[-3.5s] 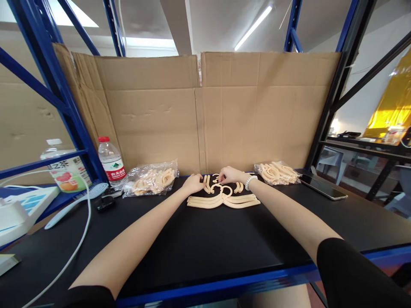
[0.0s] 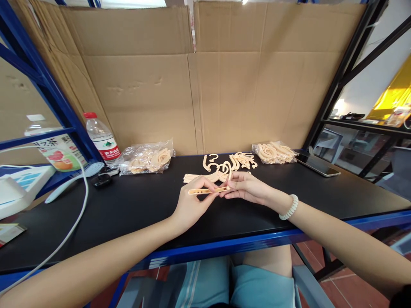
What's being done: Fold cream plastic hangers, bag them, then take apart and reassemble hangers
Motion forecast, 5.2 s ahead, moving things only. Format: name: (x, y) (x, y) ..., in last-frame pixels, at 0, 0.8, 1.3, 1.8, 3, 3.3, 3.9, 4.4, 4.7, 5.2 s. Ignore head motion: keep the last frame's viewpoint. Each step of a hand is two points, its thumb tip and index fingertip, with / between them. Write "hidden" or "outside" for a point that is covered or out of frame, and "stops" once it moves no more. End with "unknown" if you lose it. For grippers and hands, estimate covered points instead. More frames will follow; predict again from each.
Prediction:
cream plastic hanger hook: (229, 174) (228, 172) (228, 172) (227, 169) (212, 170) (210, 169) (210, 170) (209, 176) (207, 178) (206, 179)
cream plastic hanger arm: (205, 191) (206, 193) (206, 192) (200, 181) (195, 176) (193, 174) (193, 175) (194, 177) stops
cream plastic hanger arm: hidden hidden hidden hidden (234, 163) (234, 158) (215, 153) (229, 158) (225, 164) (224, 168)
left hand: (218, 191)/(214, 195) (219, 190)/(214, 196) (219, 192)/(216, 196) (218, 186)/(209, 186) (216, 185)/(213, 182) (215, 182)/(211, 180) (220, 187)/(216, 182) (220, 188)/(214, 185) stops
right hand: (226, 184)/(228, 184) (227, 182)/(229, 184) (225, 182)/(229, 184) (223, 181)/(227, 181) (234, 169)/(230, 168) (229, 158)/(228, 160) (227, 169)/(225, 168) (223, 175)/(222, 174) (219, 184)/(218, 178) (219, 186)/(216, 182)

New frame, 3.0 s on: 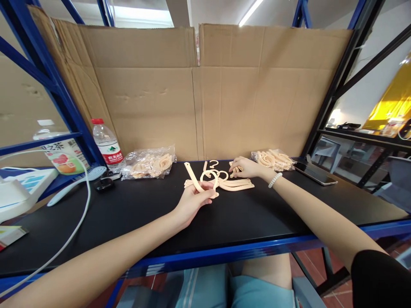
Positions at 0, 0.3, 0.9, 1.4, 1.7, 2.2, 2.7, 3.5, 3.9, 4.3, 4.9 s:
cream plastic hanger hook: (213, 176) (210, 175) (211, 176) (210, 182) (207, 184) (207, 185) (209, 183) (212, 167) (222, 172) (221, 178) (218, 180)
cream plastic hanger arm: (196, 181) (194, 180) (195, 180) (196, 183) (196, 185) (196, 185) (196, 184) (193, 179) (200, 186) (205, 195) (205, 194)
cream plastic hanger arm: (234, 169) (234, 164) (216, 160) (229, 165) (226, 170) (224, 174) (214, 176) (233, 188) (236, 193) stops
left hand: (217, 191)/(213, 188) (215, 188)/(212, 186) (220, 193)/(216, 188) (220, 194)/(214, 191) (219, 194)/(216, 192) (219, 196)/(215, 193) (219, 195)/(210, 193) (203, 175)/(197, 179) (201, 190)/(200, 186) (201, 196)/(201, 197) (198, 190)/(200, 194)
right hand: (234, 175)/(230, 174) (229, 165)/(228, 166) (227, 175)/(225, 174) (223, 182)/(222, 180) (219, 190)/(218, 185) (219, 192)/(216, 188) (219, 194)/(219, 195) (242, 188)/(245, 183) (246, 197)/(249, 192) (246, 200)/(249, 194) (247, 194)/(247, 190)

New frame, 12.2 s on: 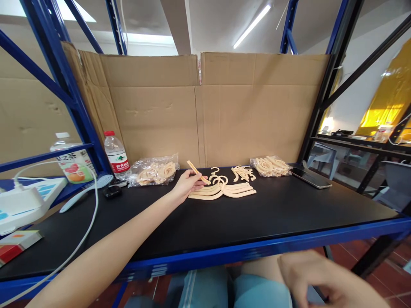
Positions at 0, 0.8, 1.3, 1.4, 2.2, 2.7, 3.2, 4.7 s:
cream plastic hanger hook: (215, 170) (214, 170) (216, 157) (221, 158) (221, 165) (222, 167) (223, 171) (217, 173)
cream plastic hanger arm: (197, 172) (197, 175) (197, 174) (198, 175) (198, 179) stops
left hand: (201, 173)/(198, 174) (205, 173)/(199, 175) (204, 174)/(199, 177) (205, 174)/(200, 177) (216, 186)/(211, 183) (215, 186)/(209, 184) (217, 189)/(211, 184) (217, 190)/(211, 187)
right hand: outside (212, 173)/(212, 171) (218, 159)/(217, 160) (222, 159)/(220, 159) (219, 178)/(222, 172) (218, 179)/(219, 176) (217, 185)/(218, 182) (215, 186)/(216, 185)

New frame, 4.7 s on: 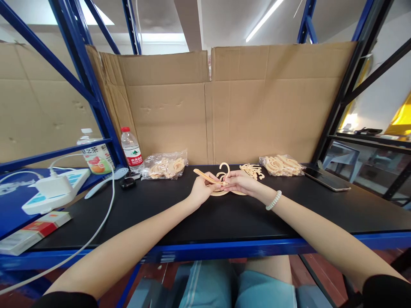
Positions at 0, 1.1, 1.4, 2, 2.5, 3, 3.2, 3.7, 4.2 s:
cream plastic hanger hook: (225, 169) (225, 169) (224, 169) (219, 169) (215, 167) (214, 165) (214, 167) (215, 173) (215, 176)
cream plastic hanger arm: (206, 177) (205, 174) (205, 171) (204, 172) (201, 171) (199, 170) (201, 171) (203, 172) (204, 174)
cream plastic hanger arm: (244, 174) (244, 174) (244, 174) (244, 174) (241, 173) (239, 154) (231, 156) (230, 164) (229, 167)
left hand: (224, 186)/(218, 183) (224, 185)/(218, 182) (221, 180)/(215, 178) (224, 181)/(221, 177) (220, 179)/(217, 176) (220, 176)/(217, 175) (222, 177)/(218, 177) (223, 183)/(219, 180) (224, 186)/(219, 183)
right hand: (222, 182)/(223, 181) (220, 181)/(224, 179) (219, 180)/(224, 180) (238, 168)/(235, 169) (240, 174)/(239, 175) (241, 156)/(239, 156) (230, 166)/(231, 164) (225, 178)/(223, 175) (225, 184)/(222, 180)

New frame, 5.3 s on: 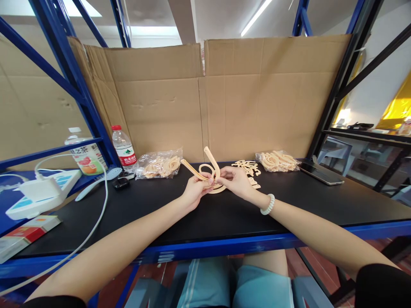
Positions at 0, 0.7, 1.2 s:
cream plastic hanger hook: (207, 170) (217, 161) (221, 176)
cream plastic hanger arm: (195, 172) (203, 172) (212, 194)
cream plastic hanger arm: (213, 163) (236, 172) (242, 191)
left hand: (217, 180)/(210, 178) (203, 169)/(199, 170) (205, 192)/(204, 192)
right hand: (215, 181)/(215, 179) (244, 174)/(246, 169) (251, 191)/(253, 183)

